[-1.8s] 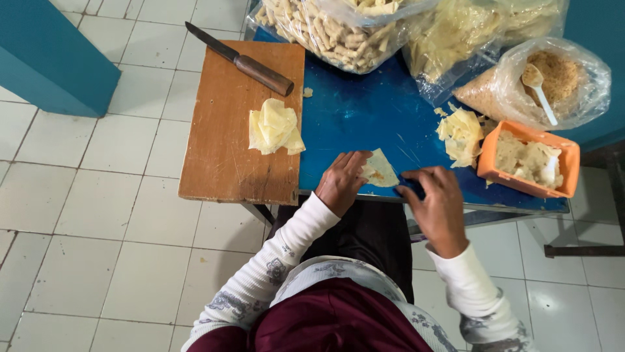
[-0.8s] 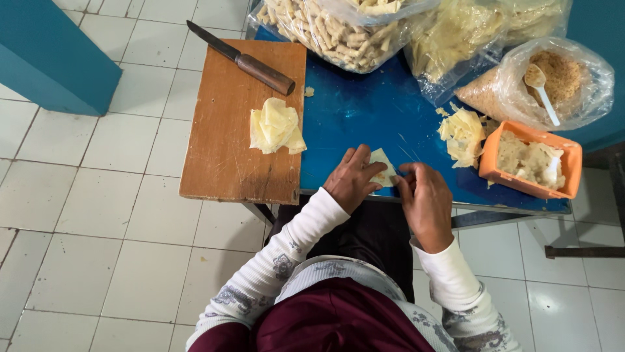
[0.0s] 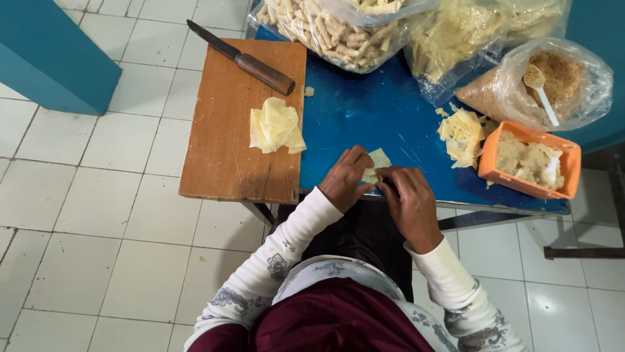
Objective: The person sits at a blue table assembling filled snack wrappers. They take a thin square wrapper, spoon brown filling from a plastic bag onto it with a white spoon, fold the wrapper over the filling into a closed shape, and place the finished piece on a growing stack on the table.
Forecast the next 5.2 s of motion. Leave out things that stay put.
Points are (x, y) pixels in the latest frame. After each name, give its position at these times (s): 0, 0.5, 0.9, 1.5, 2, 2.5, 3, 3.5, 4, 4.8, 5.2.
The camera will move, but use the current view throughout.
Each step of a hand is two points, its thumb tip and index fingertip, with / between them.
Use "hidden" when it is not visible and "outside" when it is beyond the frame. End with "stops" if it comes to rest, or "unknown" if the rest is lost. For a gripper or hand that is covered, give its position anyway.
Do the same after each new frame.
wrapper with brown filling: (375, 168) (375, 165) (376, 164) (375, 160) (371, 157) (377, 147) hidden hidden hidden hidden hidden
bunch of thin yellow wrappers: (274, 125) (274, 125) (274, 125) (274, 125) (274, 125) (274, 125) (280, 124) (278, 126) (285, 124) (256, 123) (262, 120)
left hand: (373, 189)/(371, 165) (369, 162)/(369, 161) (372, 174)/(367, 169) (366, 158)/(364, 159) (364, 163)/(363, 152) (268, 149)/(263, 142) (267, 128)/(255, 119) (269, 127)/(259, 109) (272, 120)/(263, 114) (245, 124)/(239, 117) (245, 117)/(239, 109)
right hand: (380, 183)/(381, 171) (384, 168)/(382, 162) (378, 177)/(380, 169) (382, 170)/(381, 165) (389, 170)/(379, 148) (380, 151)/(374, 119) outside (284, 129)/(274, 100) (295, 90)/(291, 85) (300, 107)/(292, 92) (296, 119)/(286, 98)

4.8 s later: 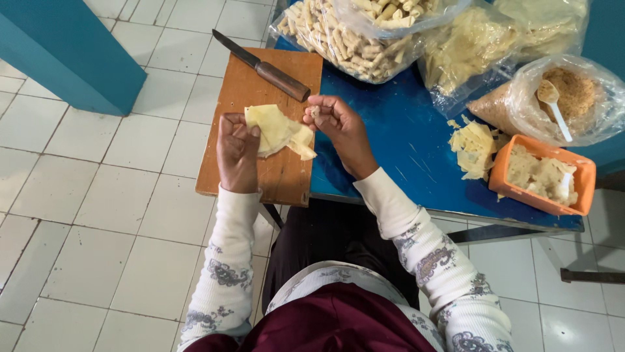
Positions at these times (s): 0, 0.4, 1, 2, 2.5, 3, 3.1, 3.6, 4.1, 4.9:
bunch of thin yellow wrappers: (270, 128) (276, 125) (325, 145) (375, 181) (379, 176) (399, 172) (397, 173) (379, 172) stops
thin wrapper sheet: hidden hidden (379, 170) (397, 128) stops
left hand: (260, 128)/(254, 122) (260, 121)/(255, 114) (311, 139)/(308, 130) (362, 176)/(366, 161) (371, 175)/(367, 154) (382, 187)/(375, 165) (375, 185)/(365, 162) (367, 168)/(371, 174) (382, 186)/(374, 181) (379, 183)/(375, 180)
right hand: (313, 114)/(306, 99) (309, 125)/(301, 105) (389, 157)/(383, 156) (414, 154)/(407, 146) (388, 178)/(396, 170) (416, 170)/(411, 152) (419, 169)/(412, 151) (387, 188)/(391, 178) (389, 186)/(392, 181) (397, 175)/(394, 178)

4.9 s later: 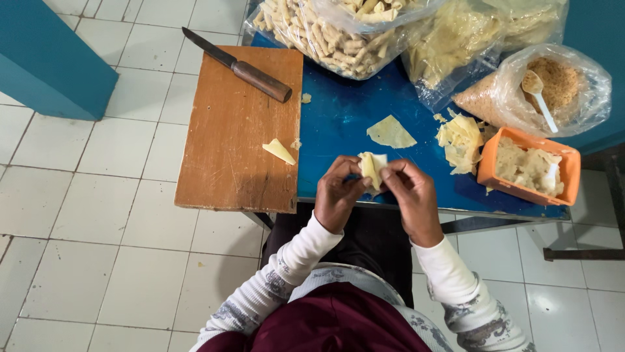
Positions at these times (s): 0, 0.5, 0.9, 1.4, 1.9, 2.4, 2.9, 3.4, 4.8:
bunch of thin yellow wrappers: (370, 171) (352, 167) (354, 169) (352, 163) (356, 168) (349, 172) (349, 172) (355, 165) (362, 171)
thin wrapper sheet: hidden (411, 122) (392, 135) (391, 138) (391, 138) (391, 138) (391, 138) (391, 138) hidden
thin wrapper sheet: hidden hidden hidden hidden hidden (418, 134) (390, 146) stops
left hand: (368, 180)/(364, 177) (346, 172)/(342, 171) (345, 173)/(344, 173) (342, 168)/(350, 169) (359, 174)/(352, 167) (337, 166)/(340, 168) (330, 165)/(337, 169) (344, 170)/(352, 171) (358, 177)/(357, 172)
right hand: (386, 171)/(383, 174) (410, 128)/(409, 125) (387, 150)/(387, 144) (360, 172)/(363, 165) (376, 172)/(371, 173) (428, 132)/(427, 130) (395, 163)/(392, 157) (352, 181)/(366, 167) (377, 172)/(371, 174)

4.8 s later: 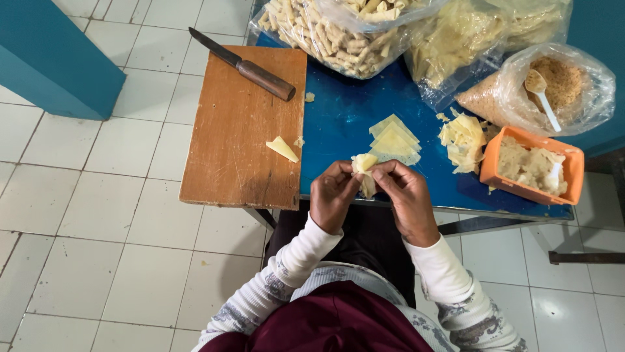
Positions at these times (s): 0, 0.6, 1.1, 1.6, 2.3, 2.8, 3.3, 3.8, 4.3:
bunch of thin yellow wrappers: (364, 170) (348, 170) (349, 171) (361, 167) (358, 175) (351, 171) (372, 174) (367, 174) (361, 174)
thin wrapper sheet: hidden (424, 132) (392, 153) (391, 150) (391, 150) (391, 150) hidden hidden hidden
thin wrapper sheet: hidden hidden hidden hidden (371, 173) (416, 152) hidden hidden hidden
left hand: (361, 176)/(360, 171) (336, 168)/(333, 168) (333, 164)/(334, 169) (344, 164)/(350, 171) (357, 170)/(352, 171) (343, 167)/(341, 168) (371, 180)/(365, 172) (365, 178)/(360, 172) (354, 172)/(353, 168)
right hand: (379, 172)/(373, 173) (430, 132)/(428, 135) (392, 168)/(392, 165) (373, 181)/(379, 167) (380, 168)/(376, 168) (428, 148)/(427, 143) (385, 175)/(378, 173) (378, 182)/(374, 175) (368, 194)/(373, 187)

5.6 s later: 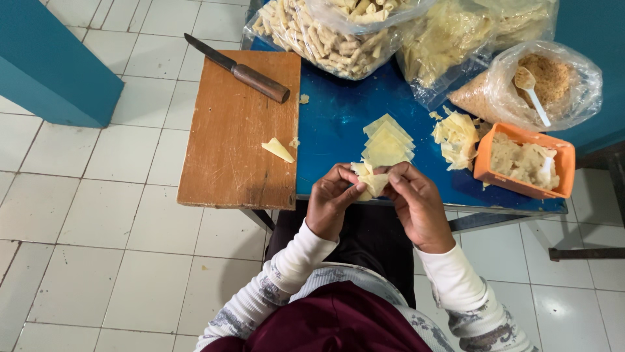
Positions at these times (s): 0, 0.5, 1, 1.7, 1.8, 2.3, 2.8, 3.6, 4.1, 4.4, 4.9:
bunch of thin yellow wrappers: (368, 180) (372, 178) (350, 175) (345, 166) (347, 167) (369, 175) (355, 176) (352, 173) (371, 177) (381, 180) (371, 175)
thin wrapper sheet: hidden hidden (414, 165) (386, 161) (386, 156) (386, 156) (386, 156) hidden hidden hidden hidden
thin wrapper sheet: hidden hidden hidden hidden hidden hidden (383, 182) (384, 168) hidden hidden hidden
left hand: (363, 186)/(358, 183) (363, 191)/(357, 186) (330, 169)/(329, 167) (332, 169)/(329, 167) (339, 171)/(335, 168) (369, 194)/(367, 188) (340, 176)/(340, 173) (333, 170)/(331, 167) (357, 183)/(352, 155) (362, 177)/(366, 165) (354, 174)/(362, 175)
right hand: (397, 174)/(390, 178) (397, 180)/(386, 172) (424, 158)/(420, 156) (393, 177)/(390, 171) (391, 178)/(390, 168) (384, 172)/(378, 178) (403, 173)/(392, 170) (389, 181)/(386, 175) (381, 172)/(381, 163) (391, 167)/(390, 163) (371, 181)/(382, 171)

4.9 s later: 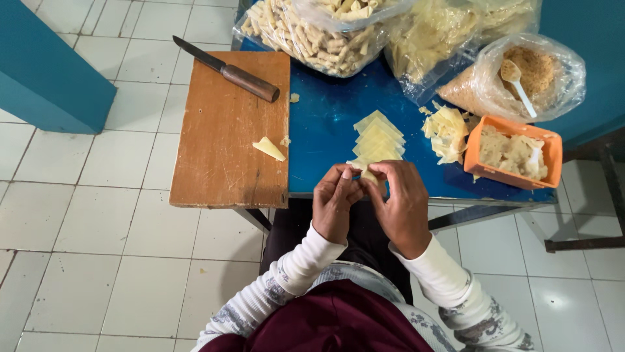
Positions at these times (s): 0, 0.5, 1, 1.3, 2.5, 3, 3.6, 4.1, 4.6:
bunch of thin yellow wrappers: (364, 171) (367, 181) (352, 181) (339, 176) (359, 175) (347, 175) (337, 174) (340, 183) (373, 209)
thin wrapper sheet: hidden (377, 187) (401, 144) (377, 170) (383, 158) hidden hidden hidden hidden
left hand: (348, 171)/(355, 172) (364, 179)/(355, 173) (343, 178)/(333, 168) (325, 174)/(326, 159) (333, 177)/(330, 144) (343, 169)/(341, 168) (335, 174)/(336, 166) (332, 178)/(326, 176) (368, 203)/(358, 195)
right hand: (364, 178)/(374, 167) (386, 175)/(382, 177) (409, 154)/(407, 152) (391, 182)/(385, 178) (359, 178)/(365, 172) (387, 178)/(386, 175) (393, 178)/(387, 170) (384, 186)/(382, 175) (383, 205)/(388, 209)

